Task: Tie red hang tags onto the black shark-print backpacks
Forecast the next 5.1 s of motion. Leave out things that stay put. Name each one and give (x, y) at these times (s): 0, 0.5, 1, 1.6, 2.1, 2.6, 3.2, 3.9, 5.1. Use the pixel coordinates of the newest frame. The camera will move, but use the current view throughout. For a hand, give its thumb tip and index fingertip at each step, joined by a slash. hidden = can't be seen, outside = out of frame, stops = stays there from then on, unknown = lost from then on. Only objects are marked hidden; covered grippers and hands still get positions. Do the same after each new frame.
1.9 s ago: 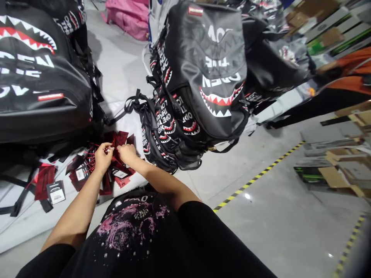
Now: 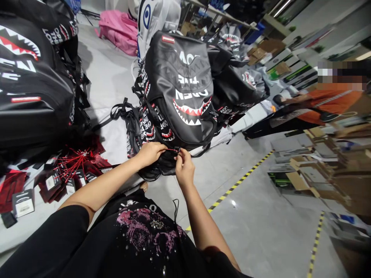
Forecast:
red hang tag with barcode card: (132, 166) (101, 180) (110, 177) (111, 174) (112, 176) (120, 176) (116, 178) (119, 178) (117, 188)
left hand: (164, 151)/(168, 150) (123, 156)/(126, 158) (120, 166)/(123, 165) (128, 166)/(132, 168) (128, 169)/(129, 166) (125, 164)/(126, 162) (130, 164)/(131, 166) (129, 165)/(130, 168) (130, 173)/(129, 171)
right hand: (180, 157)/(178, 149) (154, 179)/(152, 176) (140, 178)/(142, 176) (134, 171)/(136, 170) (139, 168)/(138, 170) (132, 166)/(129, 167) stops

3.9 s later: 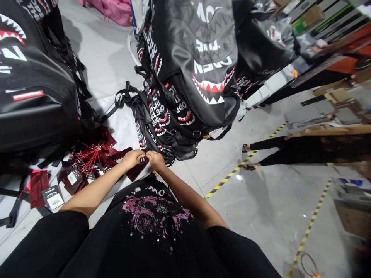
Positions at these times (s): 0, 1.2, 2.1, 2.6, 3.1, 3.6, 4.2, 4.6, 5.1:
left hand: (143, 155)/(145, 157) (145, 162)/(144, 160) (143, 159)/(143, 160) (144, 157)/(143, 160) (146, 157)/(146, 159) (145, 157)/(145, 157) (146, 153)/(144, 148) (157, 132)/(151, 127) (174, 112)/(167, 105)

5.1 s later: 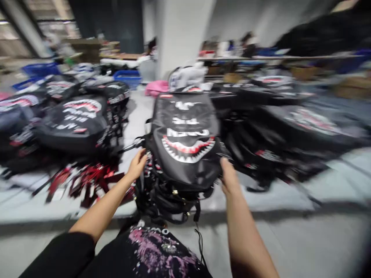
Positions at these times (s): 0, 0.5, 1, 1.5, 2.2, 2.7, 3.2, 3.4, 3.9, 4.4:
red hang tag with barcode card: hidden hidden hidden (99, 188) (85, 184) (118, 194) (124, 194) (130, 199) (135, 213) (128, 209)
left hand: (146, 156)/(146, 151) (85, 176)/(90, 174) (89, 172)/(91, 173) (82, 175)/(84, 177) (87, 171)/(90, 170) (126, 186)/(128, 189) (132, 189)/(133, 191) (135, 192)/(137, 195) (143, 204)/(146, 202) (135, 195)/(139, 194)
right hand: (219, 159)/(213, 156) (154, 168)/(153, 158) (98, 181)/(96, 182) (97, 171)/(96, 170) (116, 182)/(117, 177) (146, 205)/(148, 196) (148, 204)/(149, 201) (147, 202)/(147, 201) (148, 211)/(148, 215) (141, 204)/(144, 207)

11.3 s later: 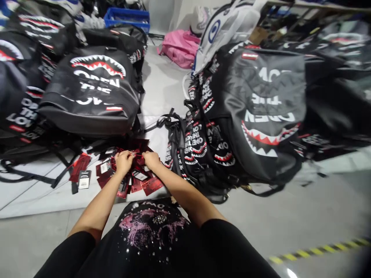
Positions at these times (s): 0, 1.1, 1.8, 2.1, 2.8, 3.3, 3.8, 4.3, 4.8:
red hang tag with barcode card: (137, 166) (159, 171) (172, 177) (177, 176) (179, 180) (182, 185) (182, 182) (186, 184) (187, 186)
right hand: (145, 157)/(144, 157) (164, 168)/(162, 172) (202, 179)/(199, 172) (205, 178)/(204, 172) (207, 184)/(203, 188) (200, 181)/(197, 183) (201, 176)/(201, 177) (202, 174)/(202, 175) (199, 172)/(197, 175)

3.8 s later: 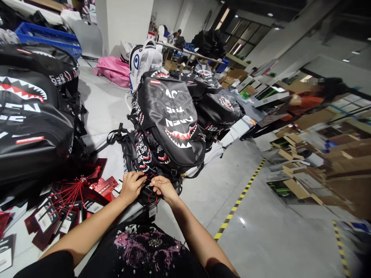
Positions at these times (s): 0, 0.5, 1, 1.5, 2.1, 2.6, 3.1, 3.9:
red hang tag with barcode card: (137, 194) (141, 194) (142, 196) (142, 202) (146, 198) (146, 200) stops
left hand: (143, 182)/(147, 178) (144, 179)/(149, 175) (147, 183)/(149, 185) (148, 187)/(147, 187) (149, 187)/(150, 188) (149, 188)/(148, 188) stops

